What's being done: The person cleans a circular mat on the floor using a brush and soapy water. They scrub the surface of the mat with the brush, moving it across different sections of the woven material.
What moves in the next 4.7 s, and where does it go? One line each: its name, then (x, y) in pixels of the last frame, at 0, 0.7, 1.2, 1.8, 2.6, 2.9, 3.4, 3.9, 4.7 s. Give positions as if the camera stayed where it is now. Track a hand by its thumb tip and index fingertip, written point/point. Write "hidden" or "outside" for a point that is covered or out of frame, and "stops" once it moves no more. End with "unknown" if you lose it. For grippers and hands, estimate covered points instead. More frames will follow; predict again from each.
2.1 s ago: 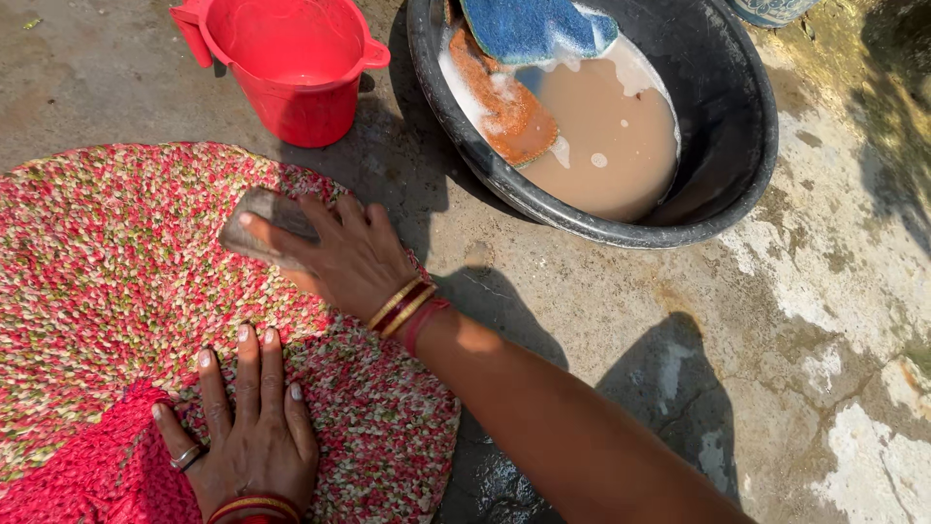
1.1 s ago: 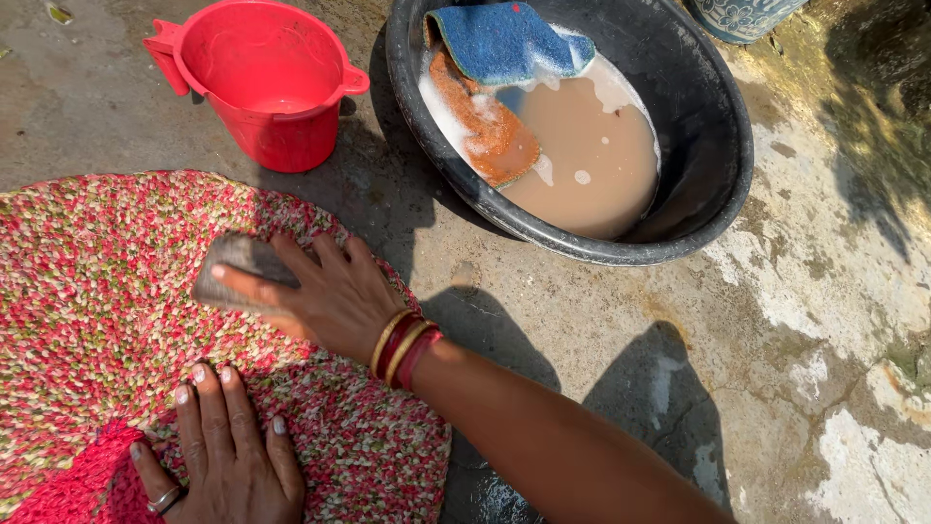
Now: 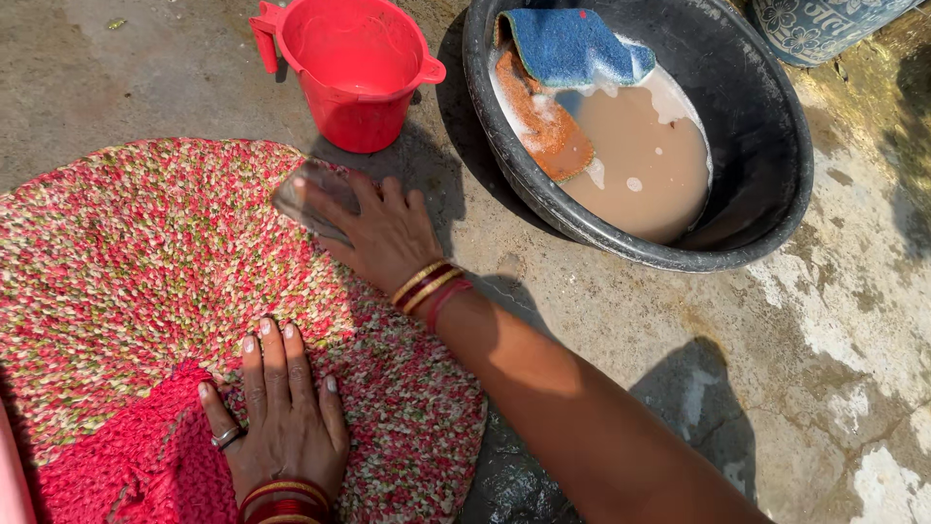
grey scrub brush: (317, 201) (335, 272) (347, 244) (376, 236) (397, 356) (368, 206) (361, 208) (374, 227) (411, 396)
round red and multicolored woven mat: (204, 349) (170, 391) (177, 389) (193, 391) (222, 366) (216, 351) (196, 345) (222, 381) (223, 383)
left hand: (327, 379)/(283, 327) (327, 367)/(287, 314) (332, 377)/(288, 328) (273, 377)/(205, 338) (368, 380)/(328, 314) (371, 366)/(330, 316) (367, 358)/(325, 305) (349, 354)/(318, 302) (343, 341)/(315, 293)
right hand: (322, 244)/(300, 183) (344, 316)/(316, 254) (355, 293)/(328, 234) (385, 282)/(354, 220) (391, 402)/(376, 336) (368, 250)/(351, 186) (358, 255)/(341, 187) (379, 271)/(357, 207) (429, 427)/(377, 390)

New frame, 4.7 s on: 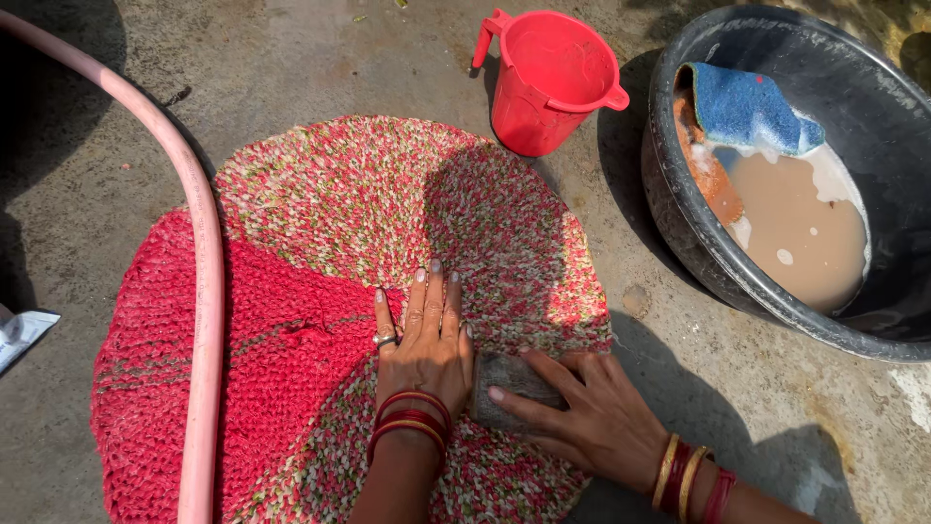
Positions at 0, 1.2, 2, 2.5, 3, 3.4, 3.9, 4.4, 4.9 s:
grey scrub brush: (515, 392) (498, 231) (532, 404) (544, 269) (547, 379) (528, 238) (533, 280) (532, 312) (526, 306)
round red and multicolored woven mat: (356, 335) (351, 319) (349, 322) (352, 328) (353, 330) (347, 323) (355, 327) (345, 338) (343, 348)
left hand: (459, 327)/(446, 279) (462, 342)/(444, 286) (462, 339)/(447, 281) (467, 338)/(403, 276) (477, 355)/(448, 309) (489, 371)/(474, 313) (497, 363)/(477, 300) stops
right hand: (522, 429)/(489, 374) (499, 274)/(486, 215) (528, 459)/(508, 400) (538, 317)/(533, 250) (532, 423)/(543, 352) (526, 281)/(521, 219) (541, 327)/(524, 270) (540, 357)/(519, 299) (534, 354)/(511, 296)

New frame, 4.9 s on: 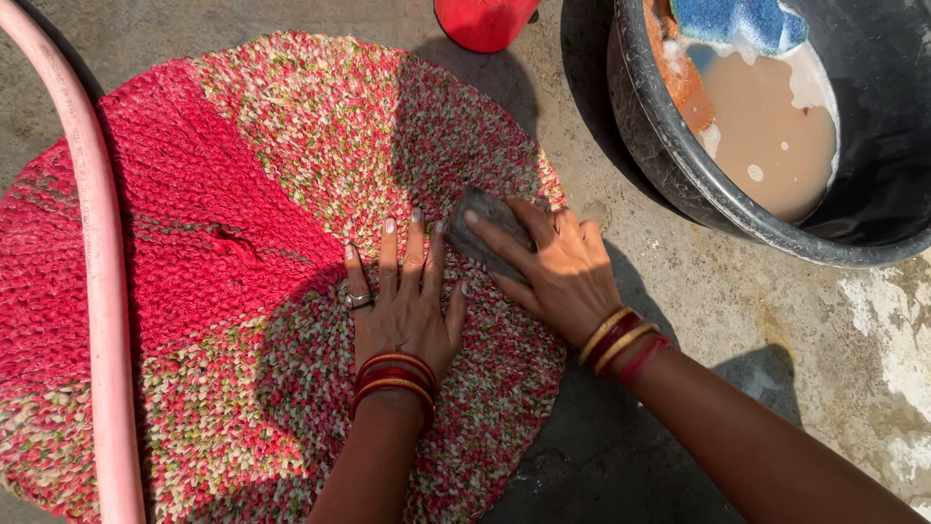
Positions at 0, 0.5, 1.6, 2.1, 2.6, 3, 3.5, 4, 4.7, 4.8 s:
grey scrub brush: (490, 230) (480, 230) (470, 182) (464, 216) (472, 275) (485, 244) (481, 242) (398, 145) (349, 144) (372, 288)
round red and multicolored woven mat: (284, 284) (278, 287) (270, 273) (272, 280) (274, 280) (294, 292) (299, 303) (291, 301) (277, 305) (283, 298)
left hand: (459, 290)/(430, 229) (458, 289)/(428, 238) (444, 294)/(423, 233) (446, 301)/(427, 232) (456, 328)/(430, 274) (466, 359)/(448, 299) (392, 320)/(356, 259) (383, 330)/(324, 262) (377, 317)/(317, 250) (381, 327)/(318, 256)
right hand: (499, 281)/(474, 219) (496, 279)/(467, 216) (483, 234)/(455, 168) (481, 264)/(450, 201) (493, 330)/(447, 268) (485, 292)/(465, 218) (464, 281)/(478, 216) (394, 182)/(377, 114) (347, 200)/(325, 126) (378, 351)/(329, 294)

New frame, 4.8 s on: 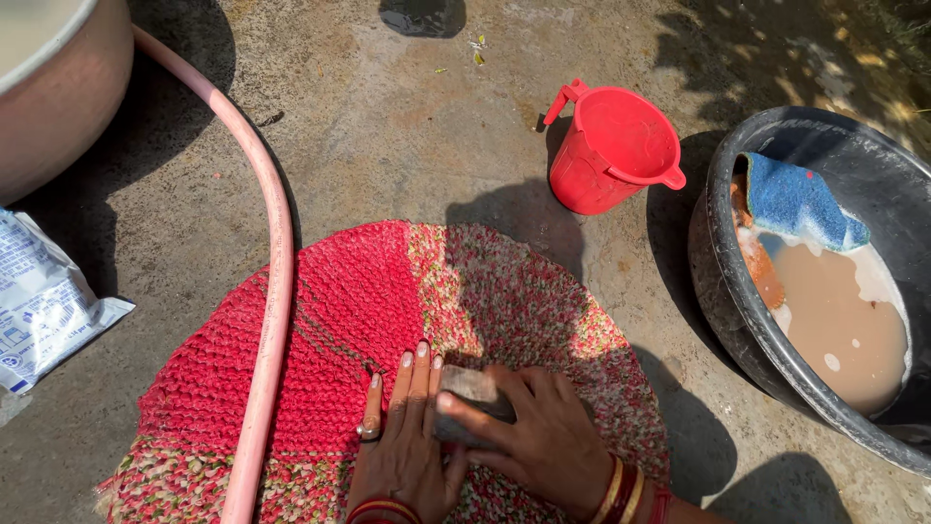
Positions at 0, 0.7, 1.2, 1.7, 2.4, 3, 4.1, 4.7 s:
grey scrub brush: (474, 403) (473, 297) (469, 329) (482, 403) (479, 266) (474, 351) (493, 290) (498, 233)
left hand: (468, 440)/(431, 364) (473, 444)/(431, 367) (473, 439)/(429, 363) (478, 442)/(431, 368) (479, 442)/(435, 367) (481, 444)/(436, 371) (481, 453)/(439, 383) (481, 453)/(439, 382)
right hand: (467, 463)/(442, 402) (467, 337)/(449, 288) (473, 367)/(448, 316) (497, 453)/(457, 396) (476, 304)/(469, 244) (479, 397)/(456, 338) (485, 329)/(484, 269) (489, 262)/(498, 207)

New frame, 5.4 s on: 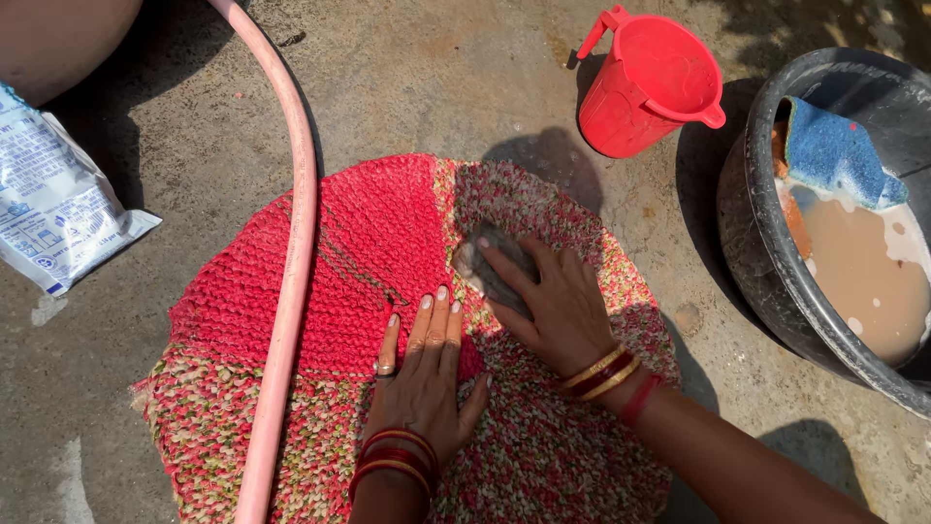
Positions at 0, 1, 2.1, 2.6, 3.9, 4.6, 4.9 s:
grey scrub brush: (495, 268) (488, 201) (471, 235) (478, 188) (503, 190) (468, 325) (467, 191)
round red and multicolored woven mat: (410, 357) (401, 383) (404, 382) (410, 376) (440, 372) (444, 364) (436, 368)
left hand: (484, 378)/(447, 308) (487, 369)/(437, 294) (460, 345)/(391, 292) (473, 355)/(416, 292) (469, 371)/(431, 304) (458, 364)/(397, 302) (461, 367)/(402, 306)
right hand: (490, 308)/(488, 242) (483, 240)/(482, 181) (469, 274)/(464, 215) (476, 227)/(472, 168) (500, 232)/(504, 173) (475, 367)/(444, 308) (461, 228)/(463, 172)

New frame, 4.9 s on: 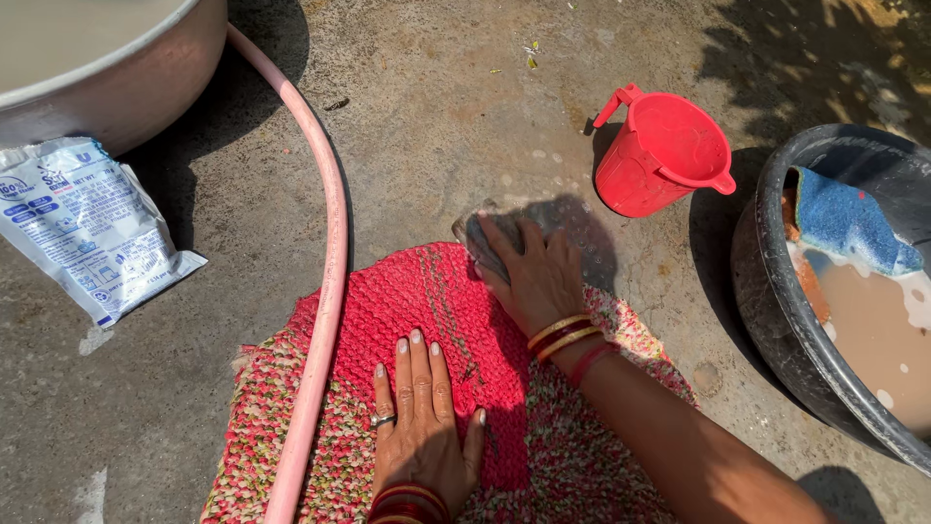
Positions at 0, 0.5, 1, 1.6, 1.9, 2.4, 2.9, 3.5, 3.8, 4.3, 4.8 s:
grey scrub brush: (490, 240) (485, 249) (487, 234) (506, 286) (529, 278) (539, 281) (624, 325) (571, 242) (552, 379) (548, 390) (549, 397)
round red and multicolored woven mat: (458, 410) (461, 424) (464, 430) (458, 437) (471, 429) (472, 413) (437, 386) (421, 376) (415, 381) stops
left hand: (482, 410)/(427, 348) (483, 404)/(435, 334) (481, 397)/(432, 331) (478, 383)/(432, 313) (484, 376)/(440, 307) (488, 372)/(442, 306) (506, 349)/(488, 260) (520, 366)/(499, 308) (507, 383)/(497, 310) (517, 360)/(494, 297) (515, 366)/(496, 306)
right hand: (484, 274)/(487, 222) (477, 286)/(481, 228) (481, 270)/(484, 215) (502, 325)/(502, 263) (530, 316)/(517, 258) (542, 322)/(527, 261) (608, 360)/(649, 297) (563, 274)/(569, 219) (553, 433)/(538, 365) (542, 444)/(531, 373) (549, 439)/(534, 369)

